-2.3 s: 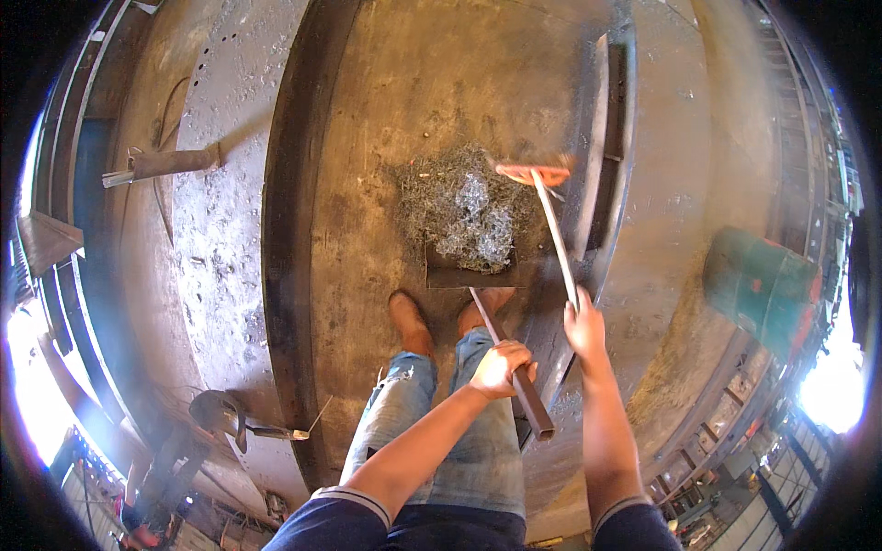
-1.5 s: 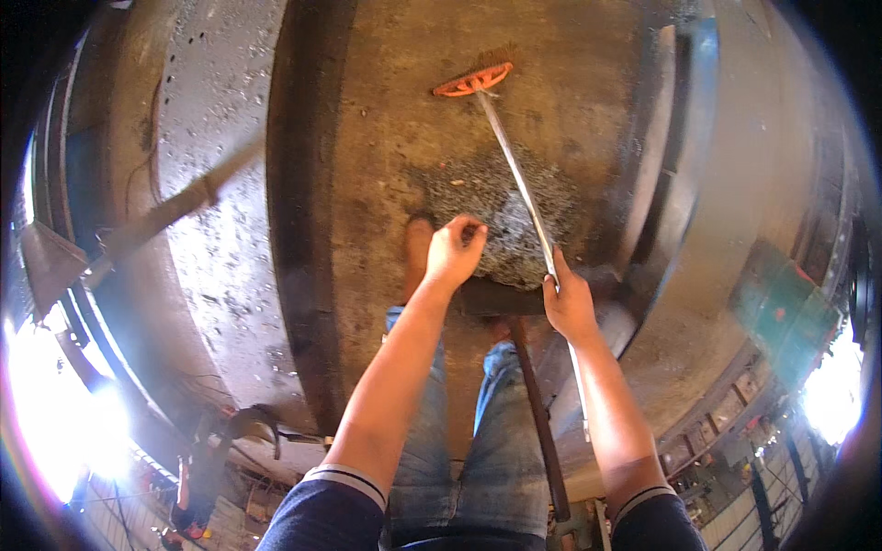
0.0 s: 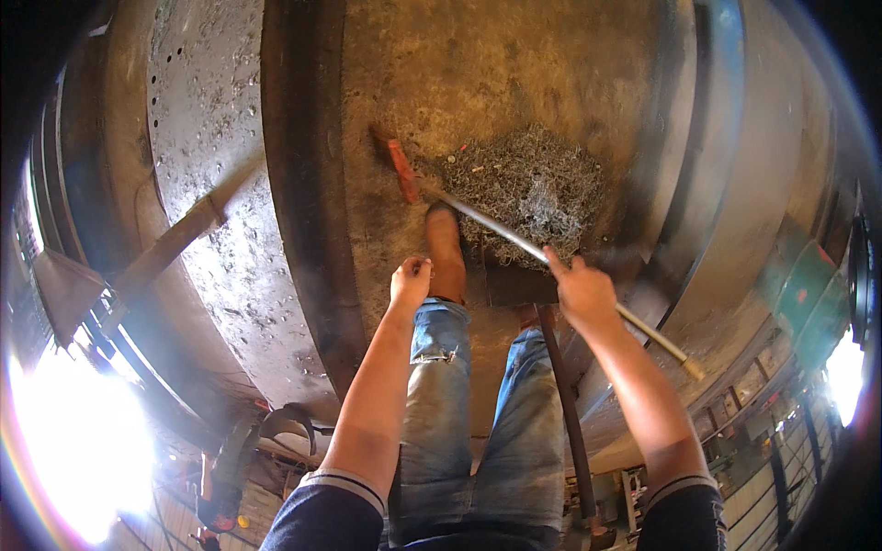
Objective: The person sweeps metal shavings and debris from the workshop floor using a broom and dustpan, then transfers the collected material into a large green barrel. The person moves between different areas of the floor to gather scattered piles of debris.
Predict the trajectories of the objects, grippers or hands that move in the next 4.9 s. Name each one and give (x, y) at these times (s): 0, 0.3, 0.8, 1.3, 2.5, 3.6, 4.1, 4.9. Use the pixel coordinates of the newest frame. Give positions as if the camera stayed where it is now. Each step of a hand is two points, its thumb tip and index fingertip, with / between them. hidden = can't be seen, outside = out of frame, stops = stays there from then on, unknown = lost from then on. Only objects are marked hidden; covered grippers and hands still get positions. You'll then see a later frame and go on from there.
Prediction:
broom with orange head and metal handle: (510, 237) (545, 218) (552, 263) (576, 319) (545, 352) (492, 316) (551, 358) (599, 404)
long-handled metal dustpan: (524, 288) (524, 288) (524, 288) (524, 288) (524, 288) (520, 302) (548, 328) (570, 300)
clump of metal shavings: (524, 196) (524, 196) (524, 196) (516, 212) (513, 225) (494, 235) (541, 264) (604, 287)
left hand: (426, 260)/(423, 265) (454, 240)/(446, 241) (545, 197)/(528, 162) (556, 266)/(550, 216) (547, 313)/(539, 271) (530, 329)/(525, 337) (544, 360)/(539, 369) (575, 345)/(571, 350)
right hand: (568, 287)/(554, 251) (593, 337)/(601, 300) (584, 317)/(569, 305) (610, 389)/(594, 384) (531, 445)/(549, 429) (511, 443)/(519, 440) (535, 491)/(541, 481) (572, 479)/(579, 472)

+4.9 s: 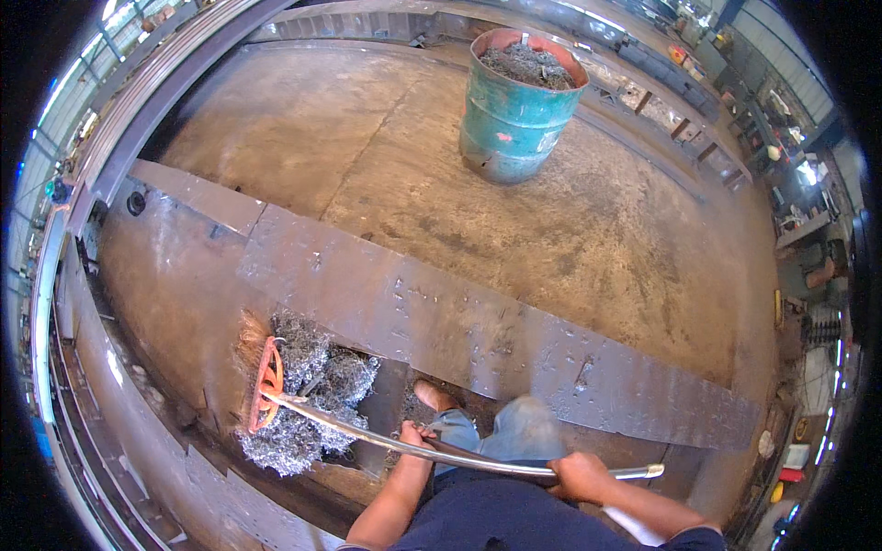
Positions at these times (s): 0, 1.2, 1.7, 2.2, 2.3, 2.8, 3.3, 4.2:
broom with orange head and metal handle: (386, 442) (464, 210) (495, 71) (582, 136) (579, 135) (584, 135) (579, 108) (605, 99)
long-handled metal dustpan: (379, 406) (411, 208) (442, 86) (494, 78) (496, 73) (489, 51) (484, 26) (507, 62)
clump of metal shavings: (306, 397) (386, 141) (417, 26) (536, 76) stops
left hand: (411, 420)/(413, 426) (433, 252)/(437, 256) (483, 104)/(486, 107) (520, 102)/(509, 102) (523, 97)/(516, 97) (518, 73)/(519, 79) (517, 51)/(519, 58) (536, 89)/(540, 93)
right hand: (551, 492)/(559, 475) (622, 250)/(620, 243) (623, 167)/(622, 173) (596, 184)/(597, 208) (595, 181)/(594, 205) (608, 182)/(607, 200) (611, 162)/(619, 176) (659, 148)/(660, 153)

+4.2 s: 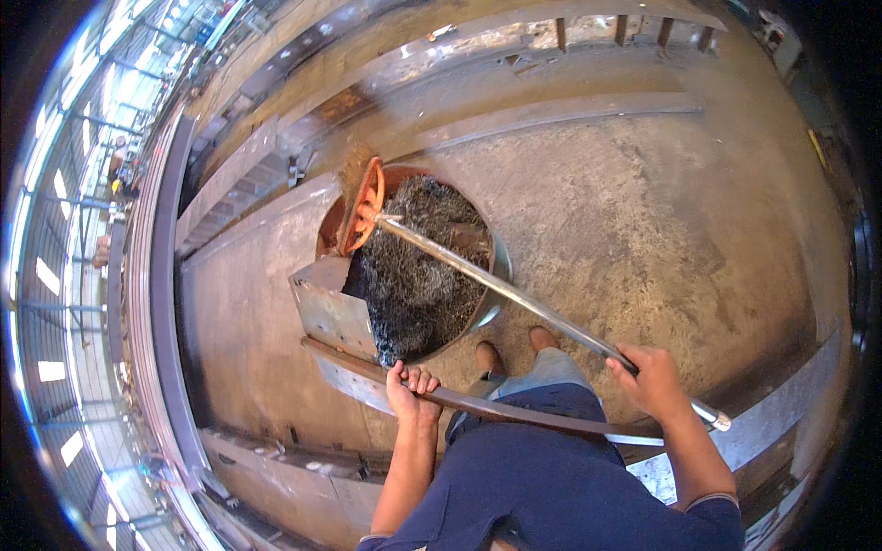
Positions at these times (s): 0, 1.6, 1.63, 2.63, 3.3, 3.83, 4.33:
broom with orange head and metal handle: (496, 285) (379, 407) (391, 424) (466, 517) (443, 514) outside outside
long-handled metal dustpan: (340, 337) outside outside (525, 531) (519, 547) (522, 543) outside
left hand: (394, 361)/(400, 377) (526, 532)/(532, 529) (536, 531)/(540, 527) (534, 498)/(541, 500) (540, 516)/(534, 514) (540, 528)/(535, 524) outside
right hand: (614, 359)/(620, 348) (520, 338)/(520, 318) (519, 350)/(518, 332) (513, 484)/(514, 473) (472, 499)/(474, 479) outside unknown

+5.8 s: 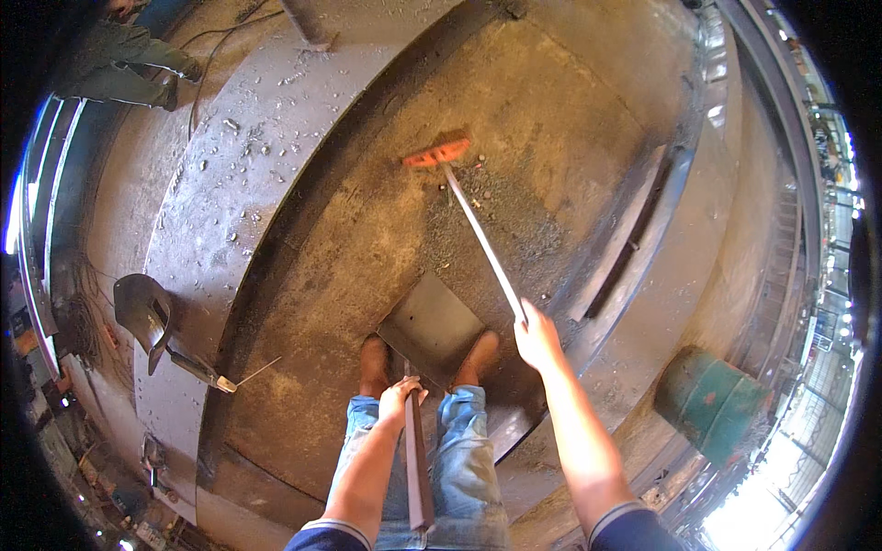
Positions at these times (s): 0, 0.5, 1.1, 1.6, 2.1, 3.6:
broom with orange head and metal handle: (489, 253) (509, 211) (505, 264) (529, 300) (497, 331) (546, 269)
long-handled metal dustpan: (429, 331) (425, 336) (464, 332) stops
left hand: (426, 393)/(419, 389) (411, 427)/(417, 407) (458, 317)/(452, 323) (511, 265)/(488, 242) (479, 288)/(461, 276) (550, 242)/(538, 213)
right hand: (519, 322)/(525, 301) (549, 264)/(544, 234) (533, 327)/(534, 300) (555, 328)/(543, 314) (534, 382)/(527, 356) (556, 296)/(550, 283)

